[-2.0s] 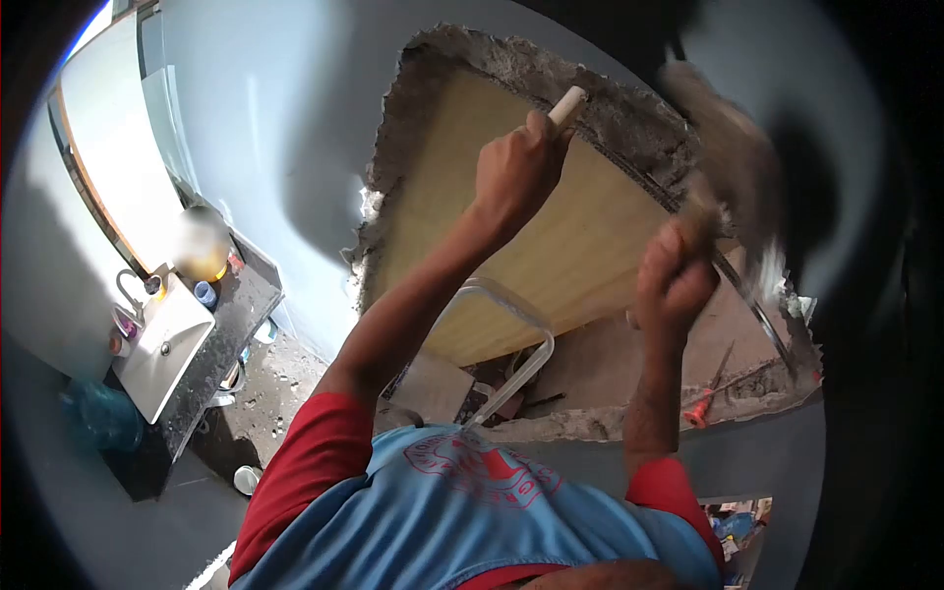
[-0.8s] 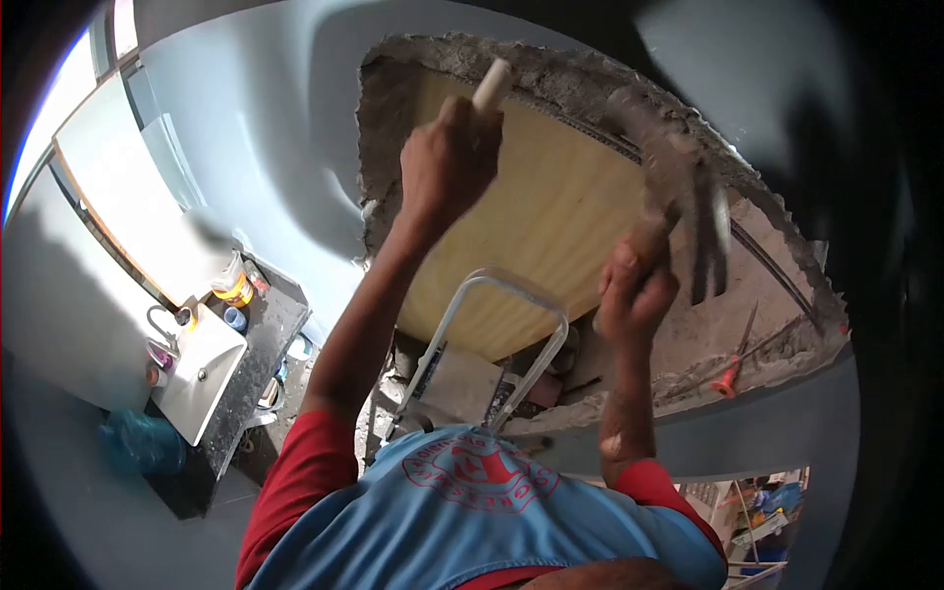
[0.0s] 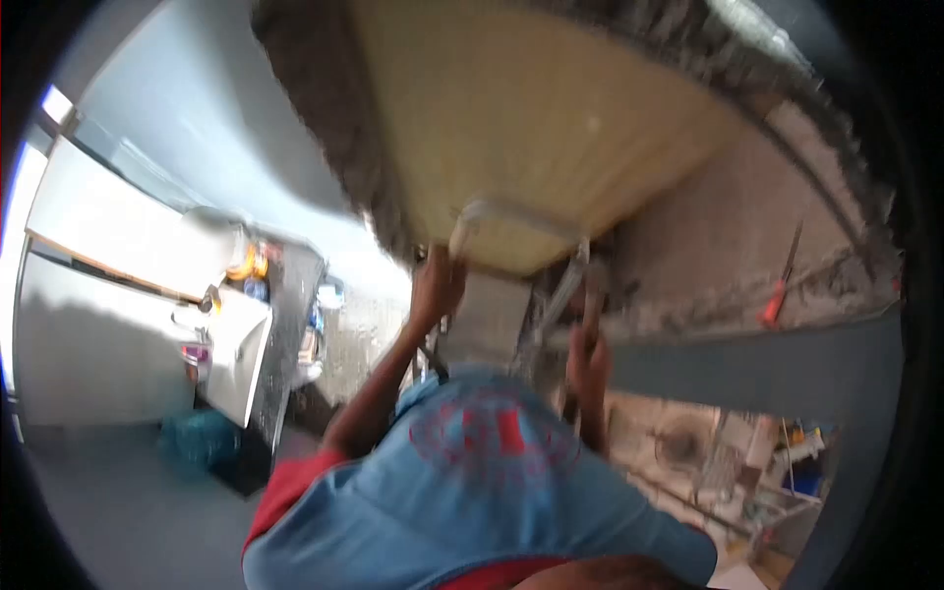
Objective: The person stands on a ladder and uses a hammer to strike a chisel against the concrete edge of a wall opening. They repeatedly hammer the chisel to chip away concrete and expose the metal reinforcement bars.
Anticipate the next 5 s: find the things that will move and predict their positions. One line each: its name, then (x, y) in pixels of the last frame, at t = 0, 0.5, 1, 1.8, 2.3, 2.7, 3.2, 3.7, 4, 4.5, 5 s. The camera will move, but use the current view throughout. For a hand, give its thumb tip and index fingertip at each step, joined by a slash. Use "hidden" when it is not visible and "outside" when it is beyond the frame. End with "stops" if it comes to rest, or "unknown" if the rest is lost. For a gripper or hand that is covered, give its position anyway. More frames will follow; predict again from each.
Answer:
claw hammer with wooden handle: (593, 302) (812, 295) (834, 259) (819, 161) (624, 283) (589, 287) (563, 219) (584, 152) (496, 36) (618, 112) (475, 32)
chisel (pale stick with metal spike): (459, 239) (841, 111) (813, 70) (806, 61) (575, 163) (365, 275) (356, 79) outside outside outside outside
left hand: (462, 258)/(449, 251) (795, 115)/(785, 75) (784, 95)/(766, 68) (783, 96)/(757, 69) (585, 198)/(573, 180) (373, 278)/(373, 289) (364, 116)/(339, 103) (398, 29)/(360, 34) (396, 23)/(364, 40) (398, 15)/(365, 38) (393, 14)/(365, 37)
right hand: (576, 325)/(579, 335) (775, 287)/(745, 261) (788, 250)/(785, 236) (788, 178)/(793, 178) (625, 297)/(600, 301) (574, 310)/(562, 309) (549, 255)/(526, 266) (512, 212)/(503, 180) (475, 99)/(502, 132) (511, 134)/(499, 145) (447, 97)/(479, 117)

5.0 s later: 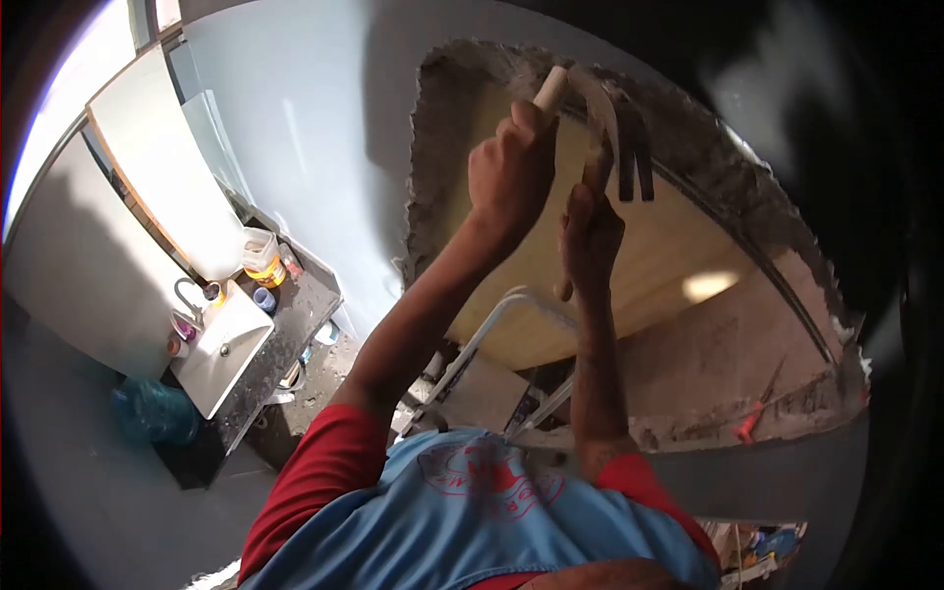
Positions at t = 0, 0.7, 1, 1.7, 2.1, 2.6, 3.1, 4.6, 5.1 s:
claw hammer with wooden handle: (600, 159) (686, 253) (610, 158) (605, 160) (658, 232) (672, 262) (617, 174) (605, 167) (601, 198)
chisel (pale stick with metal spike): (549, 93) (542, 95) (542, 96) (540, 99) (426, 153) (576, 119) (569, 112) (566, 108) (547, 97)
left hand: (553, 121)/(525, 128) (551, 124)/(520, 130) (549, 121)/(521, 130) (543, 117)/(516, 128) (436, 164)/(419, 169) (564, 142)/(539, 139) (563, 143)/(535, 142) (563, 132)/(530, 131) (545, 123)/(514, 124)
right hand: (568, 202)/(576, 224) (651, 280)/(608, 258) (603, 192)/(595, 218) (591, 189)/(576, 217) (639, 260)/(604, 263) (646, 280)/(600, 264) (602, 226)/(577, 230) (598, 202)/(583, 228) (585, 223)/(560, 242)

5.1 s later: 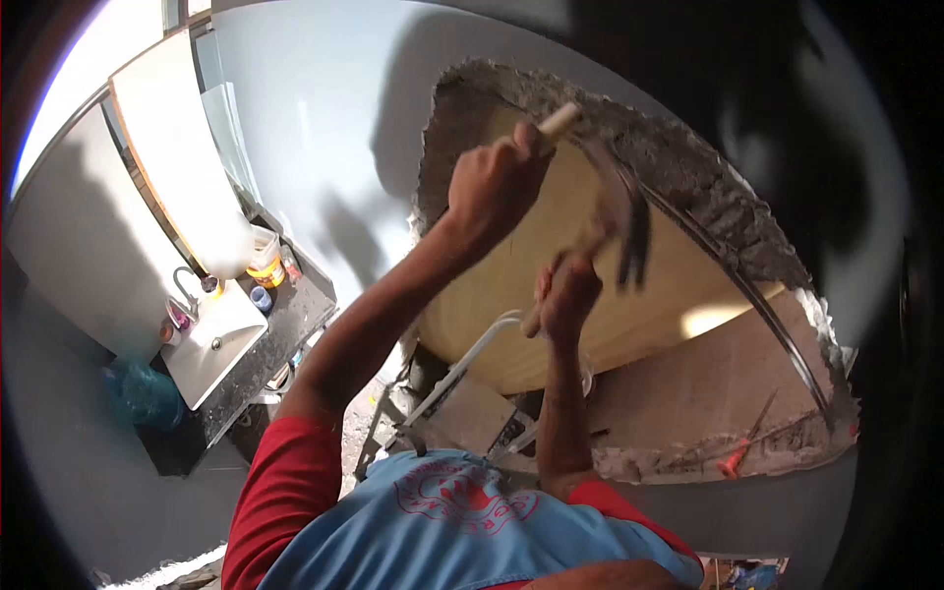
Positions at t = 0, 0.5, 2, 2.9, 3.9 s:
claw hammer with wooden handle: (600, 229) (631, 245) (628, 101) (682, 94) (702, 91)
chisel (pale stick with metal spike): (556, 125) (562, 134) (535, 114) stops
left hand: (551, 151)/(522, 150) (552, 154)/(526, 154) (544, 136)/(519, 147) stops
right hand: (582, 251)/(557, 269) (571, 230)/(554, 237) (632, 143)/(658, 145) (643, 142)/(655, 133) (633, 137)/(643, 120)

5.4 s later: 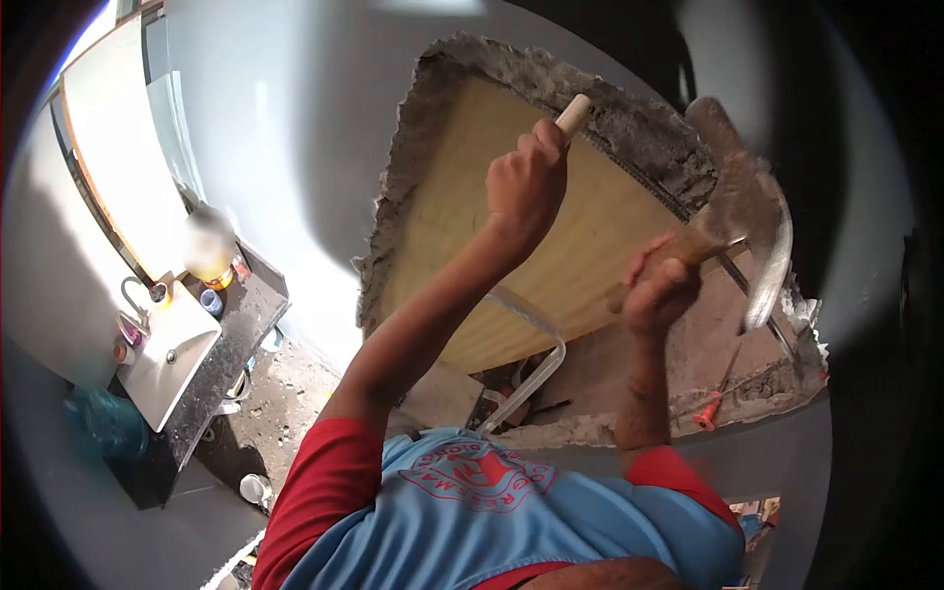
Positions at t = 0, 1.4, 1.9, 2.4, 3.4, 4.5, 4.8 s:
claw hammer with wooden handle: (708, 236) (569, 350) (503, 415) (563, 307) (583, 170) (580, 190) (587, 210)
chisel (pale stick with metal spike): (571, 119) (326, 349) (309, 466) (470, 179) (546, 101) (540, 100) (536, 100)
left hand: (564, 138)/(543, 147) (312, 350)/(306, 351) (321, 463)/(313, 469) (467, 210)/(450, 204) (546, 122)/(512, 120) (538, 122)/(508, 118) (533, 121)/(503, 115)
right hand: (670, 256)/(643, 237) (532, 373)/(533, 365) (496, 423)/(504, 429) (549, 330)/(530, 332) (570, 191)/(531, 203) (568, 196)/(530, 206) (524, 192)/(521, 196)

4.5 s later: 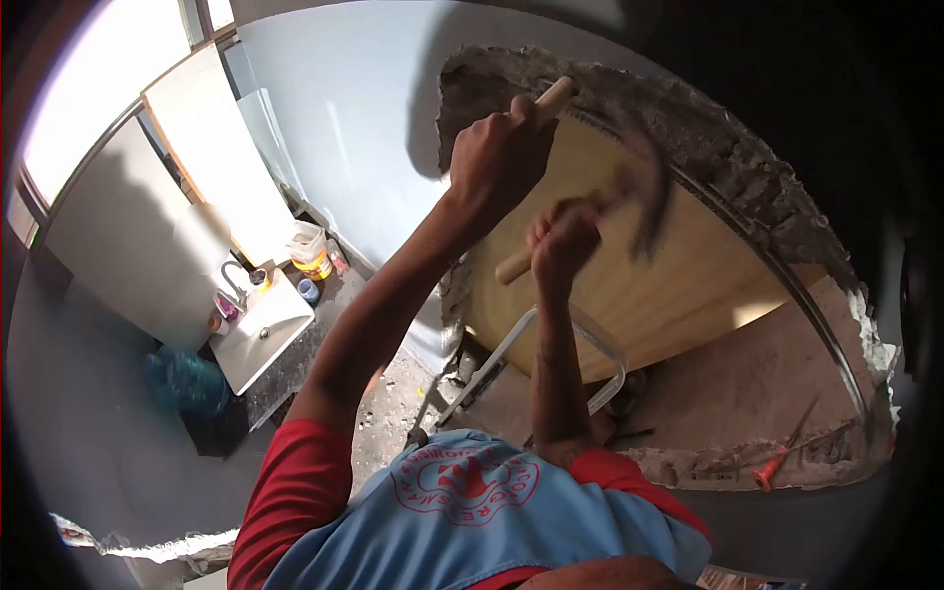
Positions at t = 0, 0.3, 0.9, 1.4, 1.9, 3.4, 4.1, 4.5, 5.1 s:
claw hammer with wooden handle: (609, 196) (627, 220) (634, 208) (587, 187) (587, 207) (600, 191) (557, 148) (555, 155) (623, 235)
chisel (pale stick with metal spike): (550, 102) (548, 102) (525, 100) (526, 106) (514, 104) (532, 103) (517, 95) (513, 96) (533, 93)
left hand: (551, 125)/(521, 125) (546, 124)/(517, 122) (525, 128)/(497, 120) (524, 129)/(494, 119) (512, 127)/(482, 117) (532, 121)/(504, 121) (518, 123)/(491, 117) (506, 120)/(485, 115) (538, 118)/(507, 123)
right hand: (589, 204)/(560, 215) (551, 201)/(558, 205) (616, 219)/(566, 226) (558, 201)/(545, 211) (560, 217)/(536, 224) (559, 195)/(552, 210) (528, 168)/(521, 200) (541, 176)/(518, 212) (597, 256)/(566, 251)

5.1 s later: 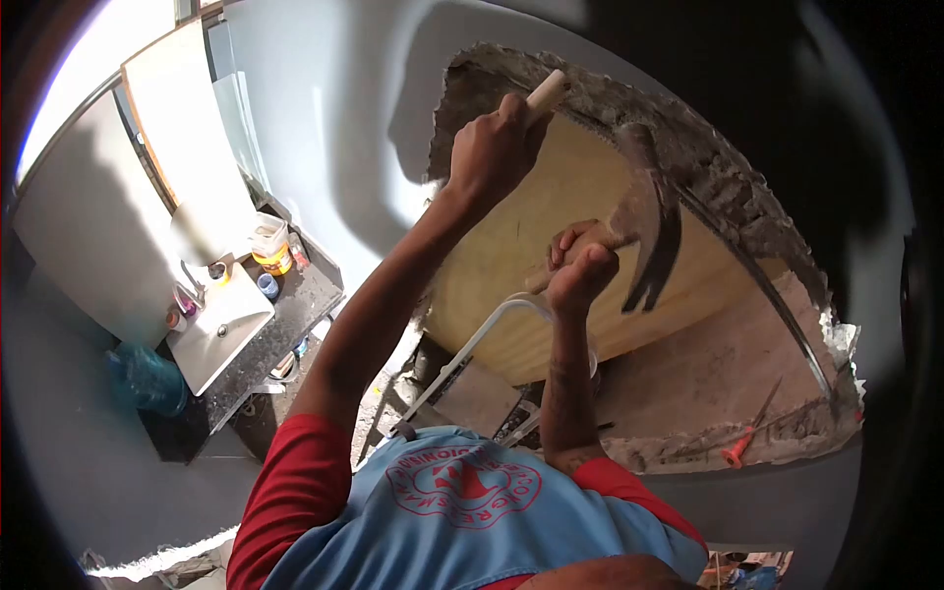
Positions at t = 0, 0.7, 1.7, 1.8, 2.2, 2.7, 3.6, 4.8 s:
claw hammer with wooden handle: (622, 226) (603, 169) (620, 243) (575, 158) (600, 176) (573, 151) (610, 234) (673, 263)
chisel (pale stick with metal spike): (544, 94) (524, 91) (542, 99) (539, 96) (538, 93) (533, 92) (517, 106) (592, 129)
left hand: (546, 117)/(516, 119) (524, 106)/(498, 110) (542, 120)/(511, 117) (539, 119)/(508, 120) (539, 115)/(510, 117) (535, 113)/(506, 115) (521, 122)/(497, 115) (596, 156)/(571, 153)
right hand: (604, 242)/(564, 240) (570, 180)/(568, 210) (572, 208)/(553, 213) (555, 187)/(553, 204) (568, 190)/(549, 213) (554, 172)/(542, 208) (603, 255)/(562, 254) (649, 288)/(632, 285)

